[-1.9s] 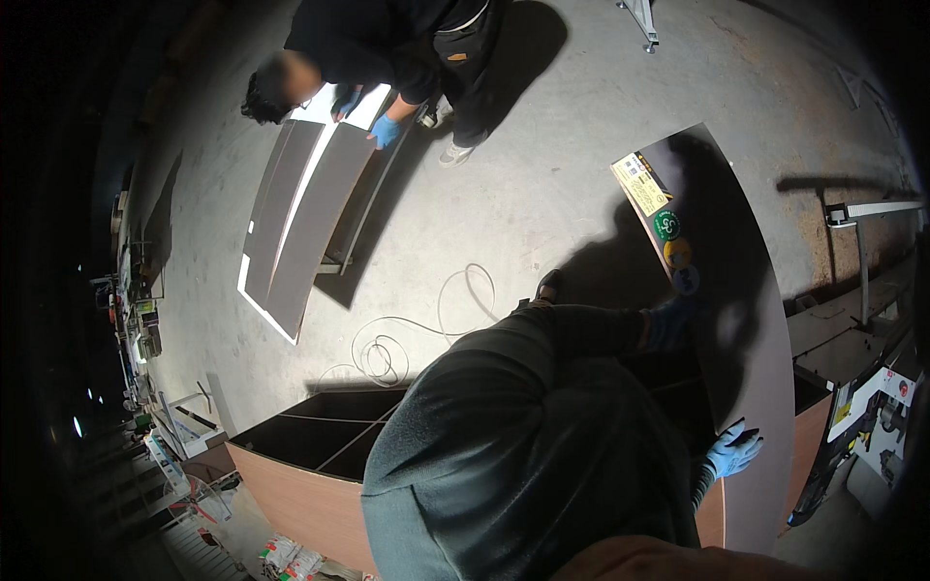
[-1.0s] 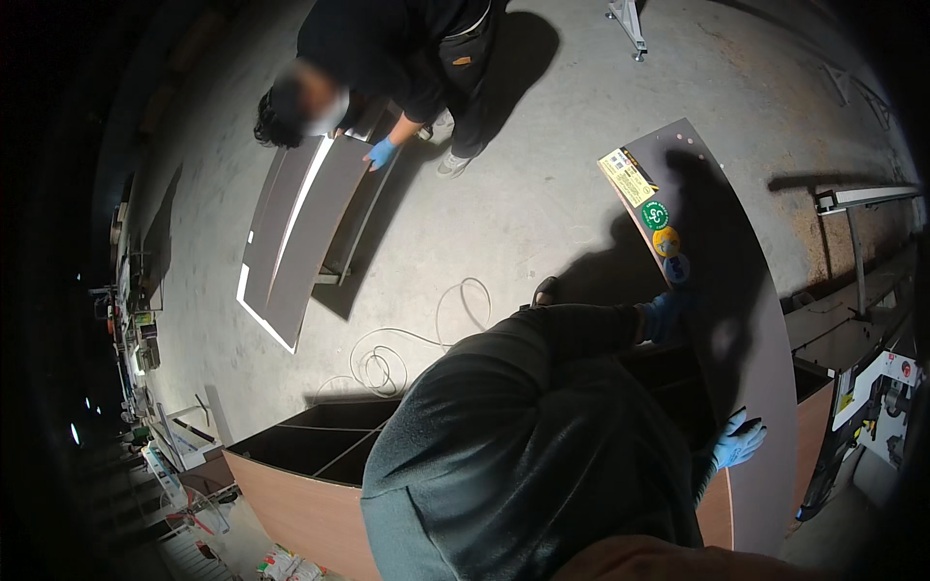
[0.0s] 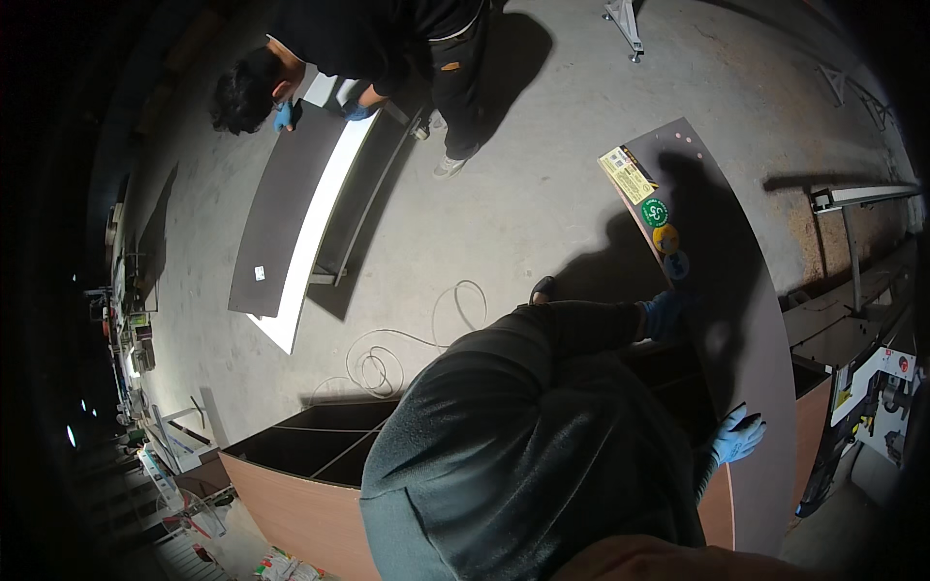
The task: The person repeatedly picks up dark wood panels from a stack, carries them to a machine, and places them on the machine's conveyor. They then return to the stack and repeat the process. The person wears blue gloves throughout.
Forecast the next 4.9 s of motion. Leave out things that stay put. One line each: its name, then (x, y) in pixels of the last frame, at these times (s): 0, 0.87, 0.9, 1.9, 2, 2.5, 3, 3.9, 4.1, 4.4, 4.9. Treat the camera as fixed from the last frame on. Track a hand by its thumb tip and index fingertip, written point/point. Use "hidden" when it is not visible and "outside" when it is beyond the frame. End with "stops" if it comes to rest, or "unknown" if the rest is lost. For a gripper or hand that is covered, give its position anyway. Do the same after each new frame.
long dark panel with round stickers: (741, 327) (747, 363) (745, 358) (729, 331) (733, 339) (719, 312) (742, 362) (742, 353) (735, 336) (735, 327) (737, 368)
air blow gun with orange handle: hidden hidden hidden hidden hidden hidden (659, 549) (655, 526) (744, 453) (666, 230) (769, 513)
left hand: (700, 326)/(709, 309) (684, 324)/(694, 312) (684, 321)/(693, 311) (663, 307)/(670, 296) (660, 251)/(660, 229) (605, 131)/(574, 107) (563, 130)/(585, 148) (596, 173)/(609, 166) (596, 144)/(614, 158) (596, 151)/(609, 156) (589, 146)/(599, 154)
right hand: (744, 406)/(764, 417) (737, 405)/(756, 415) (736, 405)/(755, 415) (768, 302)/(778, 306) (770, 309)/(781, 314) (771, 312)/(780, 313) (779, 348)/(797, 353) (648, 517)/(642, 528) (727, 447)/(728, 453) (648, 242)/(639, 249) (752, 508)/(747, 508)

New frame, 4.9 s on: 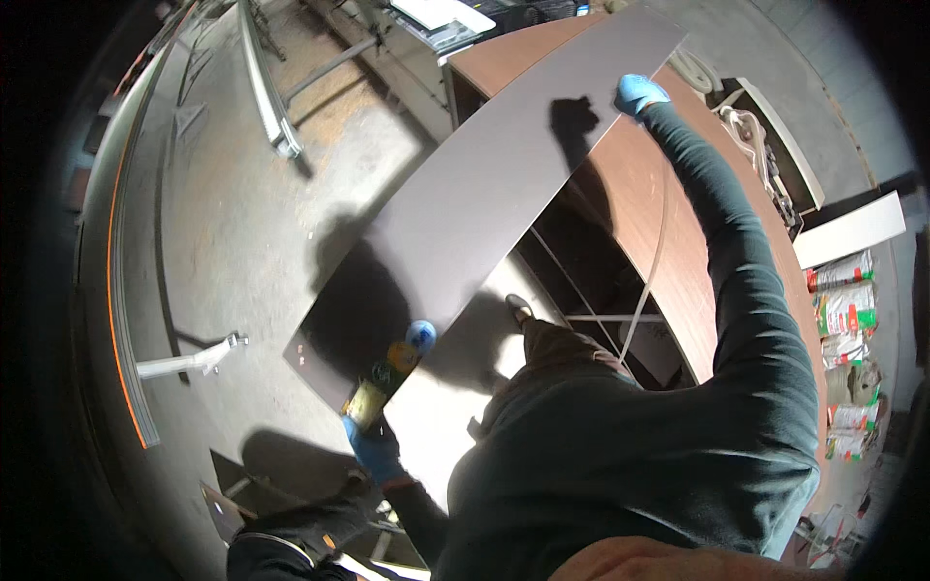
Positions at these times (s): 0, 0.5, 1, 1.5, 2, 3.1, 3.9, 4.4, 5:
long dark panel with round stickers: (494, 182) (538, 145) (526, 157) (531, 146) (508, 155) (553, 172) (546, 175) (523, 138) (444, 111)
air blow gun with orange handle: (625, 87) (693, 55) (646, 73) (589, 156) (622, 193) (702, 42) (701, 45) (751, 181) (789, 194)
left hand: (350, 418)/(353, 402) (353, 420)/(365, 413) (404, 394)/(376, 393) (389, 346)/(404, 334) (316, 371)/(329, 363) (353, 273)/(349, 279) (348, 275)/(341, 280) (360, 305)/(346, 302) (421, 235)/(415, 234)
right hand: (623, 97)/(625, 100) (689, 58)/(698, 71) (646, 96)/(641, 96) (575, 198)/(570, 180) (618, 214)/(613, 200) (699, 54)/(708, 60) (702, 51)/(708, 57) (747, 186)/(756, 193) (732, 138)/(752, 126)

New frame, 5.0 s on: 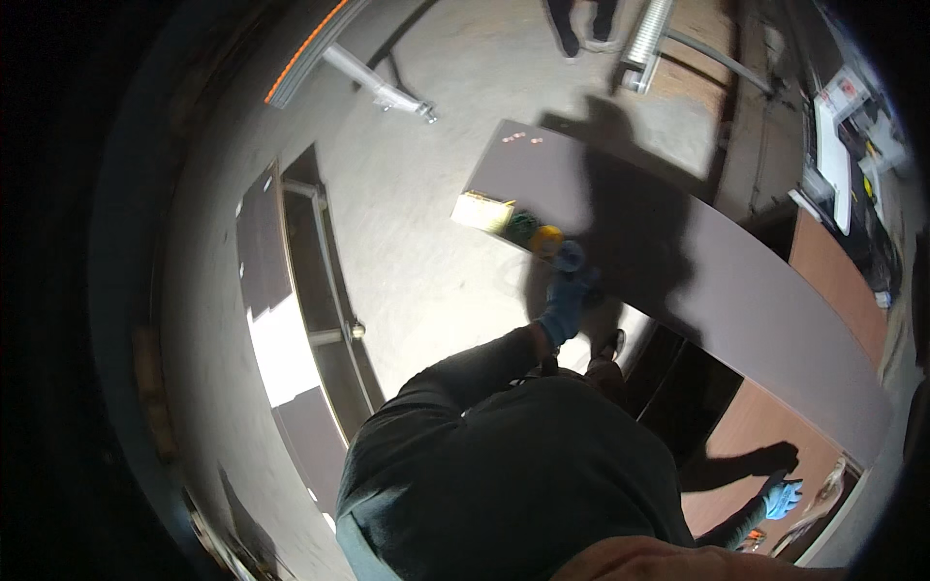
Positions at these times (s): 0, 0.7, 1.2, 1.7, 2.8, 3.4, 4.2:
long dark panel with round stickers: (683, 261) (614, 319) (614, 319) hidden hidden hidden hidden
narrow dark drilled strip with label: hidden (270, 456) (270, 456) (270, 456) (260, 439) (253, 395) (264, 394)
left hand: (591, 267)/(589, 258) (402, 396)/(403, 388) (328, 388)/(331, 383) (303, 418)/(307, 426) (297, 427)/(293, 436) (299, 432)/(294, 438) (267, 377)/(261, 389)
right hand: (789, 468)/(805, 482) (497, 251)/(485, 206) (337, 276)/(321, 251) (263, 345)/(256, 341) (257, 397)/(251, 399) (269, 364)/(260, 356) (248, 335)/(238, 328)

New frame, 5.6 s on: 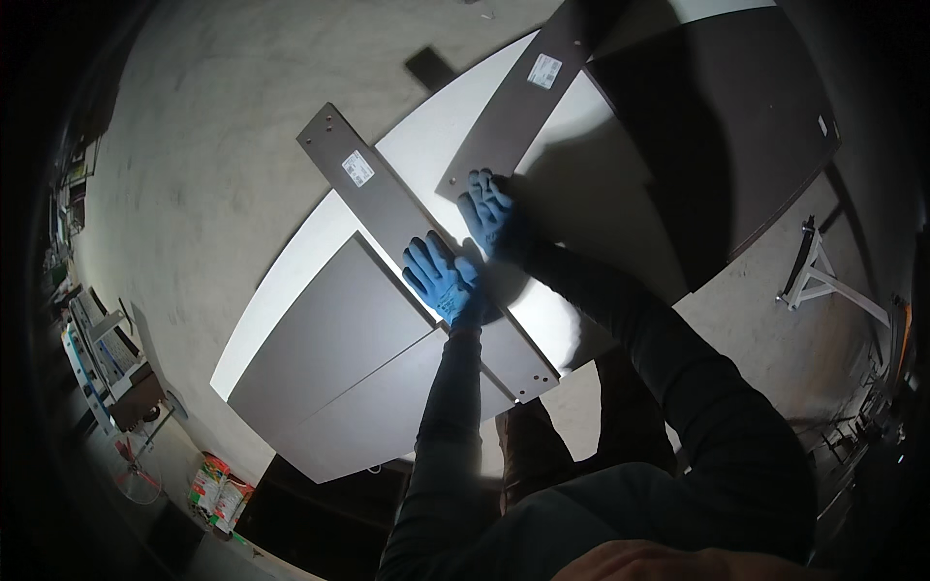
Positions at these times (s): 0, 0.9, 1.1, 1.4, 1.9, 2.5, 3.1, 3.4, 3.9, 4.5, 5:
narrow dark drilled strip with label: (418, 247) (431, 268) (431, 268) (438, 267) (447, 273) (441, 285) (441, 285) (441, 285) (441, 285) (441, 285) (439, 302)
narrow dark drilled strip with label: (535, 84) (513, 206) (519, 214) (527, 199) (503, 218) (498, 228) (498, 228) (498, 228) (498, 228) (498, 228) (497, 236)
medium dark rectangular panel: (385, 414) (385, 414) (385, 414) (385, 414) (385, 414) (385, 414) (382, 415) (373, 418) (376, 434) stops
medium dark rectangular panel: (323, 331) (323, 331) (323, 331) (323, 331) (323, 331) (323, 331) (323, 331) (323, 331) (300, 349) (304, 355) (309, 370)
medium dark rectangular panel: (697, 80) (697, 80) (697, 80) (697, 80) (697, 80) (697, 80) (697, 80) (697, 80) (663, 124) (670, 115) (605, 133)
medium dark panel with label: (748, 182) (748, 182) (748, 182) (748, 182) (748, 182) (742, 164) (742, 180) (727, 190) (740, 186) stops
left hand: (463, 256)/(428, 237) (559, 267)/(530, 227) (525, 268)/(479, 236) (495, 279)/(442, 266) (465, 287)/(410, 278) (386, 293)/(343, 319) (415, 348)/(380, 371) (416, 345)/(382, 365) (396, 315)/(350, 328) (412, 295)/(364, 315) (513, 364)/(480, 338)
right hand: (474, 214)/(469, 191) (578, 328)/(592, 283) (573, 323)/(590, 268) (580, 317)/(597, 271) (567, 316)/(579, 277) (615, 168)/(642, 138) (647, 182)/(678, 165) (630, 208)/(662, 185) (615, 152)/(650, 125) (587, 192)/(621, 163) (551, 330)/(598, 307)

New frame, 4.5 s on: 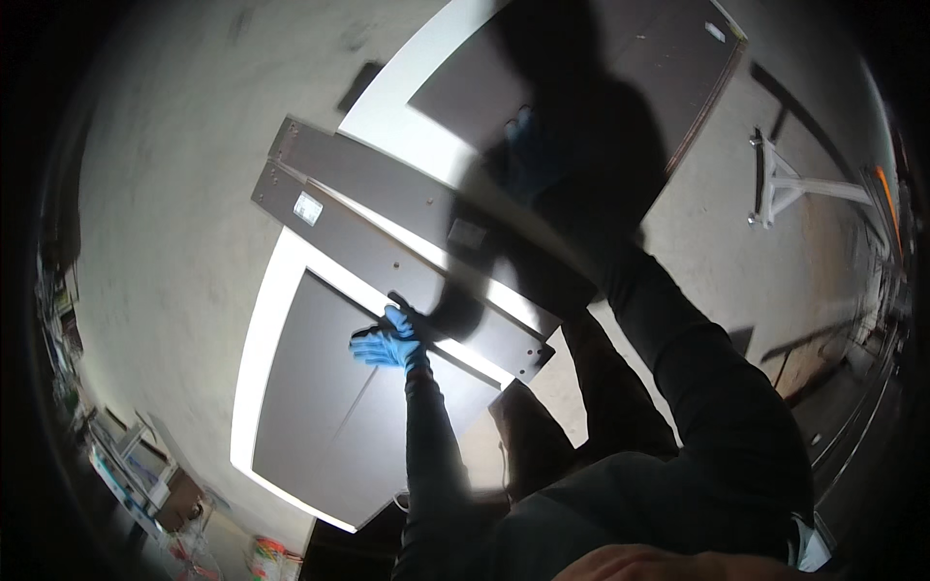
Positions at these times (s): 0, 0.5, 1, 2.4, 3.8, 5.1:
narrow dark drilled strip with label: (392, 272) (394, 280) (411, 288) hidden hidden hidden
narrow dark drilled strip with label: (427, 208) (428, 216) (425, 231) hidden hidden hidden
medium dark rectangular panel: (523, 65) (489, 105) stops
left hand: (388, 304)/(353, 336) (495, 340)/(455, 322) (528, 350)/(458, 307) (709, 512)/(730, 501) (712, 517)/(717, 513) (726, 490)/(722, 491)
right hand: (499, 160)/(518, 126) (514, 293)/(546, 256) (512, 312)/(538, 277) (595, 540)/(583, 536) (695, 574)/(693, 573) (706, 574)/(695, 578)

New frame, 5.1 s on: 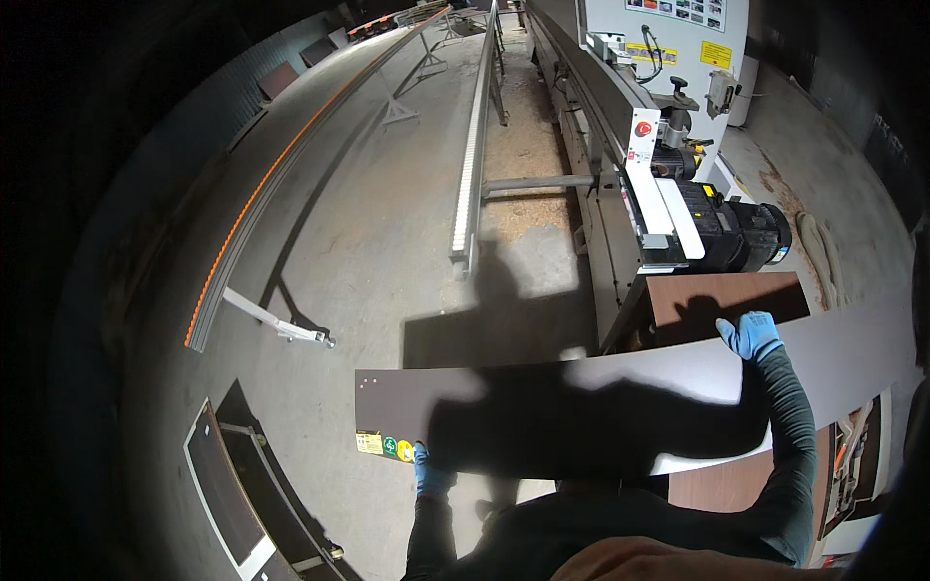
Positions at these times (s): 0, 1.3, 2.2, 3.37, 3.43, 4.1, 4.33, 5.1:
long dark panel with round stickers: (625, 410) (262, 501) (224, 546) (256, 567) (257, 567) (258, 563) (253, 563) (262, 560)
left hand: (420, 443)/(442, 435) outside outside outside outside outside outside outside
right hand: (721, 322)/(742, 336) (230, 423)/(247, 408) (197, 523)/(197, 518) (241, 541)/(241, 530) (241, 541)/(240, 530) (239, 545)/(241, 537) (238, 541)/(240, 535) (254, 538)/(257, 535)

